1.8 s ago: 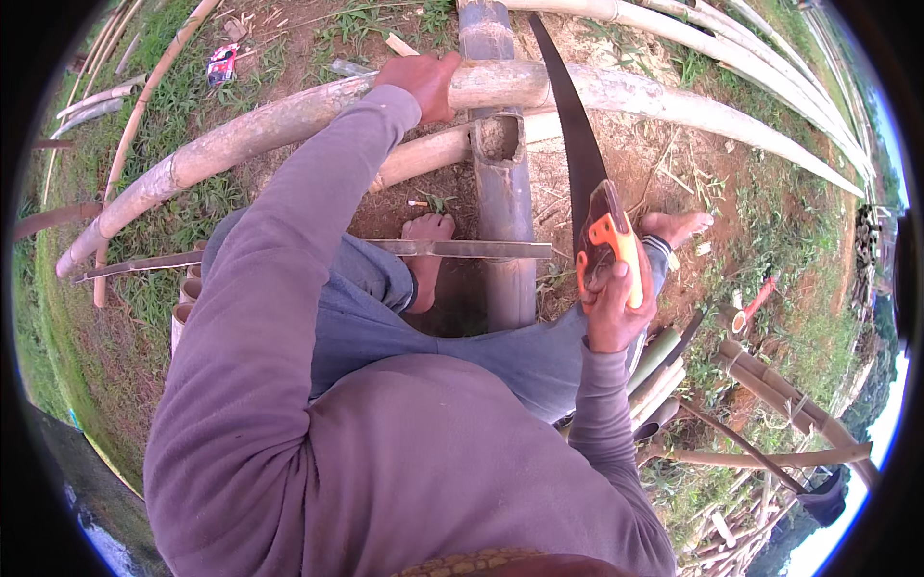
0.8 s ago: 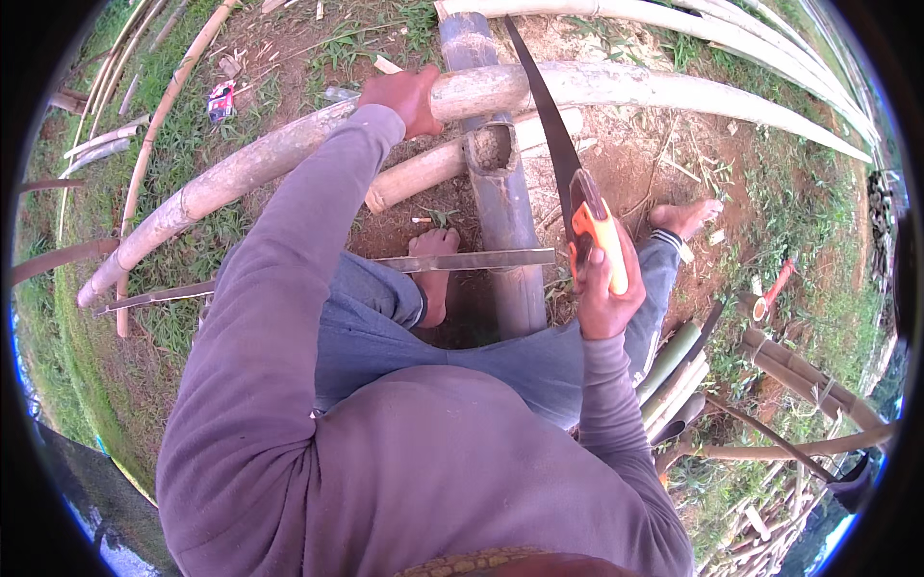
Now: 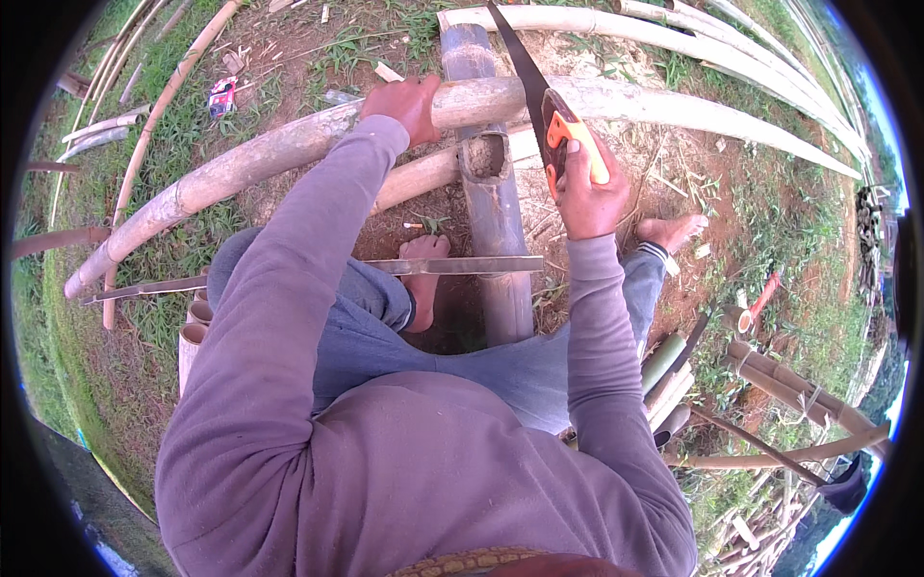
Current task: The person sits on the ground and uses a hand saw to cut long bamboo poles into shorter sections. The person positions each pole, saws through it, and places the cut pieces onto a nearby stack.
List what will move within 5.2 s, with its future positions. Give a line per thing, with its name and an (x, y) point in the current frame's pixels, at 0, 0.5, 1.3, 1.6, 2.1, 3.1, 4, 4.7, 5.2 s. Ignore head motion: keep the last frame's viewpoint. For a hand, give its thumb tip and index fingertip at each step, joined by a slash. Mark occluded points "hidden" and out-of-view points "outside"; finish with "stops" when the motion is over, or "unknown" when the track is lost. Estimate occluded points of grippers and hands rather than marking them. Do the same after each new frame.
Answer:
hand saw with orange handle: (549, 113) (545, 104) (560, 237) (534, 106) (539, 103) (533, 95) (534, 133) (527, 131) (528, 128)
long bamboo pole: (707, 115) (707, 112) (661, 96) (695, 107) (696, 110) (621, 100) (585, 98) stops
right hand: (566, 162)/(573, 145) (560, 158)/(571, 141) (581, 289)/(590, 258) (558, 157)/(563, 142) (547, 149)/(547, 155) (524, 141)/(535, 153) (530, 176)/(539, 180) (522, 181)/(532, 187) (518, 175)/(529, 180)

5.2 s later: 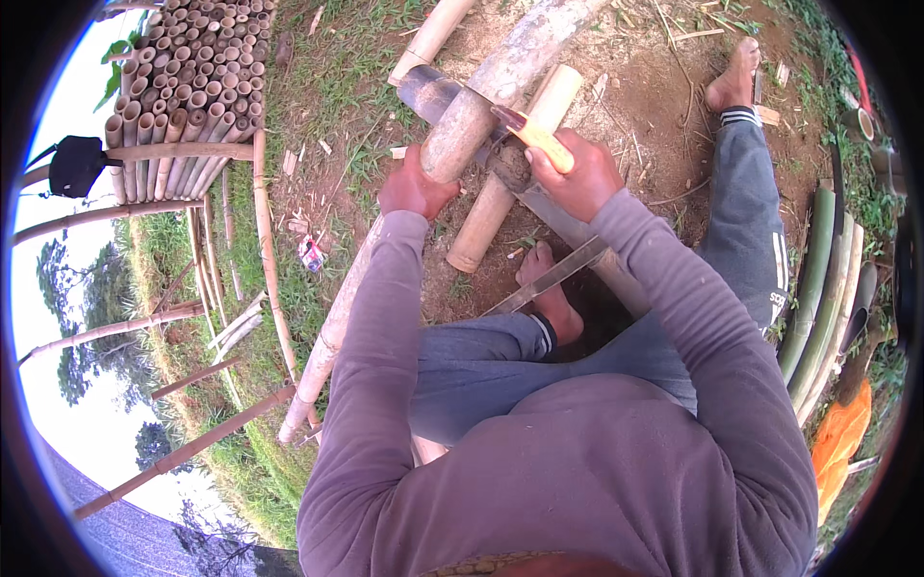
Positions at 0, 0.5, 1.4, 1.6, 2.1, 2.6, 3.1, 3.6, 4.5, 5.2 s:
hand saw with orange handle: (513, 120) (499, 107) (526, 131) (538, 153) (524, 135) (513, 123) (504, 116) (576, 195) (576, 198) (759, 156)
long bamboo pole: (546, 32) (550, 34) (518, 54) (521, 52) (534, 57) (535, 57) (542, 55) outside outside (503, 59)
left hand: (454, 186)/(414, 147) (456, 186)/(414, 147) (458, 187)/(417, 148) (454, 188)/(413, 150) (455, 188)/(412, 150) (456, 185)/(416, 149) (458, 186)/(416, 150) (459, 185)/(422, 148) (455, 188)/(422, 149) (411, 194)/(382, 188)
right hand: (539, 167)/(558, 160) (522, 153)/(542, 148) (550, 174)/(566, 165) (564, 200)/(580, 187) (547, 176)/(564, 169) (534, 161)/(554, 157) (524, 154)/(544, 152) (613, 241)/(628, 241) (627, 222)/(634, 227) (754, 183)/(762, 189)

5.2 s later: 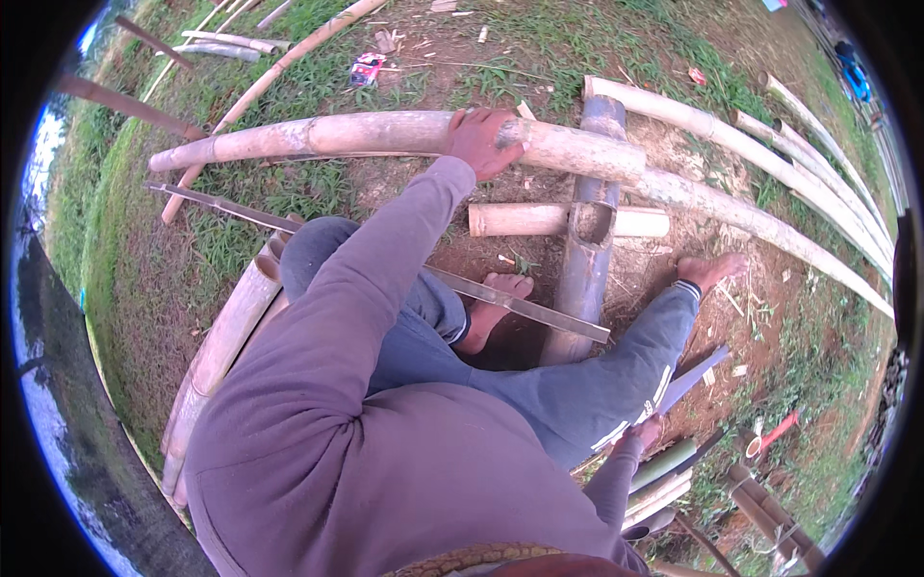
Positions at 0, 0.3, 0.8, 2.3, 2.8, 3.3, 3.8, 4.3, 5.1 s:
shorter bamboo pole section: (390, 133) (350, 138) (351, 136) (180, 341) (181, 311) (205, 307) (205, 299) (206, 300) (198, 318)
thin bamboo measuring strip: (440, 277) (440, 277) (440, 277) (440, 277) (440, 277) (440, 277) (398, 115) (415, 124) (435, 164)
left hand: (523, 150)/(508, 118) (458, 120)/(416, 101) (346, 127)/(367, 127) (198, 288)/(169, 287) (243, 249)/(222, 216) (273, 253)/(259, 220) (269, 249)/(253, 216) (309, 202)/(306, 184) (267, 252)/(265, 239)
right hand: (662, 393)/(658, 401) (686, 227)/(687, 226) (666, 159)/(663, 165) (263, 192)/(281, 200) (465, 117)/(481, 112) (471, 259)/(467, 228) (542, 114)/(540, 97) (571, 146)/(572, 131) (581, 205)/(586, 193)

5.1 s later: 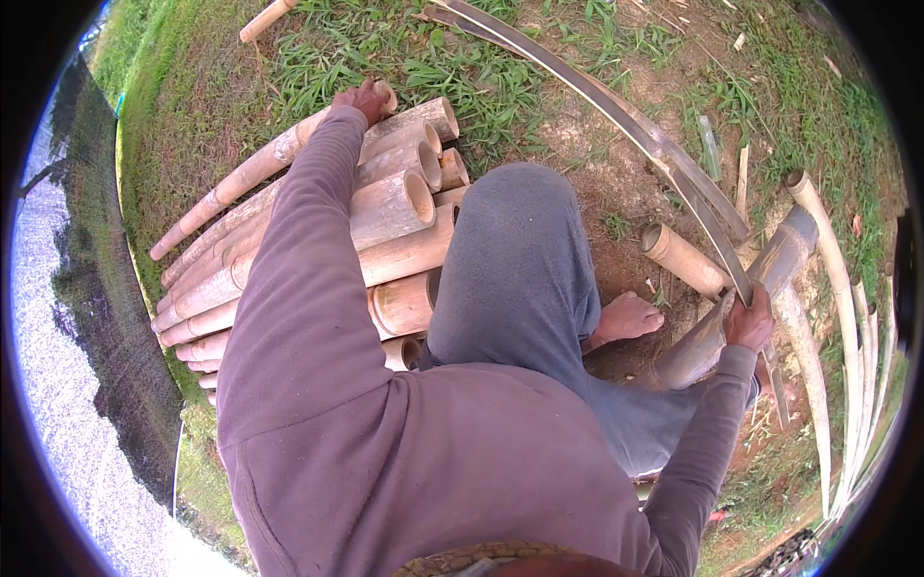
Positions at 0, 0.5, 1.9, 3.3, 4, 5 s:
long bamboo pole: (814, 382) (814, 382) (815, 405) (841, 422) (776, 218) (758, 210)
thin bamboo measuring strip: (642, 141) (620, 171) (602, 252) (605, 229) (605, 229) (549, 195)
left hand: (382, 114)/(385, 97) (407, 103)/(413, 87) (757, 287)/(788, 275) (739, 165)/(806, 155) (593, 89)/(609, 77) (497, 115)/(509, 84)
right hand: (738, 291)/(749, 285) (712, 312)/(721, 303) (669, 356)/(690, 347) (747, 380)/(744, 372) (820, 321)/(791, 229) (750, 198)/(722, 190)

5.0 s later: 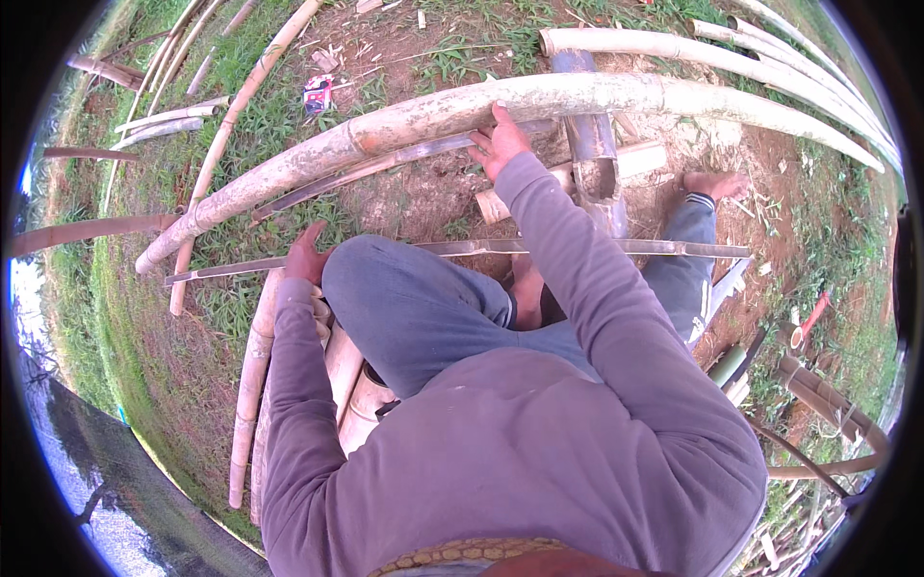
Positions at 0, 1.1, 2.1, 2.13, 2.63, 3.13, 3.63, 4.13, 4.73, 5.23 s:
hand saw with orange handle: (725, 288) (725, 288) (725, 288) (725, 288) (725, 288) (725, 288) (725, 288) (715, 296) (706, 309) (744, 219)
long bamboo pole: (520, 98) (379, 154) (381, 158) (381, 158) (381, 158) (458, 128) (562, 107) (648, 104) (670, 106) (632, 101)
thin bamboo measuring strip: (433, 250) (357, 169) (341, 204) (335, 208) (326, 202) (344, 147) (348, 149) (416, 122) (433, 107) (425, 110)
left hand: (332, 247)/(321, 223) (243, 226)/(224, 222) (221, 253)/(209, 253) (217, 259)/(206, 259) (216, 248)/(206, 244) (289, 181)/(267, 164) (411, 140)/(414, 117) (391, 141)/(401, 120) stops
right hand: (493, 105)/(490, 121) (605, 191)/(609, 170) (496, 217)/(507, 193) (489, 218)/(500, 194) (473, 210)/(487, 187) (463, 130)/(469, 108) (457, 132)/(458, 109) (680, 298)/(687, 300) (654, 317)/(671, 316) (711, 261)/(724, 255)

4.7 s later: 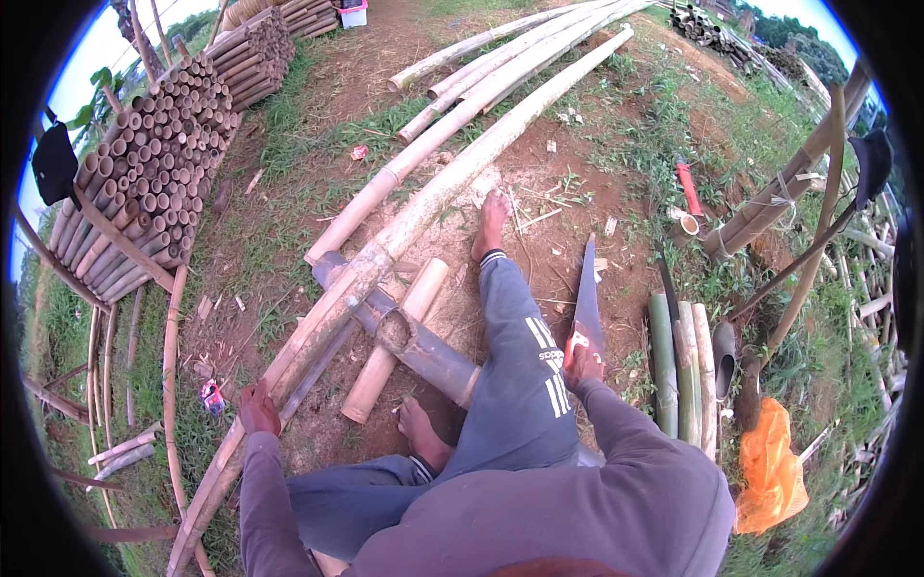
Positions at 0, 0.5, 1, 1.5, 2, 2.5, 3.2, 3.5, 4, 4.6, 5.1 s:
hand saw with orange handle: (586, 317) (460, 264) (383, 328) (389, 322) (388, 319) (390, 326) (373, 328) (377, 322) (387, 308) (404, 322) (415, 329)
long bamboo pole: (401, 231) (368, 261) (328, 316) (327, 314) (328, 311) (326, 315) (318, 322) (324, 314) (336, 305) (325, 318) (320, 323)
thin bamboo measuring strip: (284, 364) (276, 374) (263, 391) (262, 387) (262, 386) (258, 392) (274, 456) (304, 418) stops
left hand: (267, 400)/(263, 381) (269, 402)/(263, 383) (273, 400)/(267, 382) (308, 405)/(277, 370) (290, 401)/(275, 366) (288, 398)/(276, 366) (286, 445)/(286, 434) (305, 369)/(283, 335) (319, 370)/(298, 338) (324, 363)/(301, 336) (325, 361)/(302, 335)
right hand: (561, 366)/(576, 350) (506, 304)/(515, 285) (446, 348)/(448, 322) (451, 349)/(453, 324) (453, 341)/(452, 323) (456, 348)/(454, 328) (437, 332)/(437, 313) (438, 334)/(439, 312) (450, 328)/(450, 302) (464, 342)/(464, 318) (475, 352)/(474, 329)

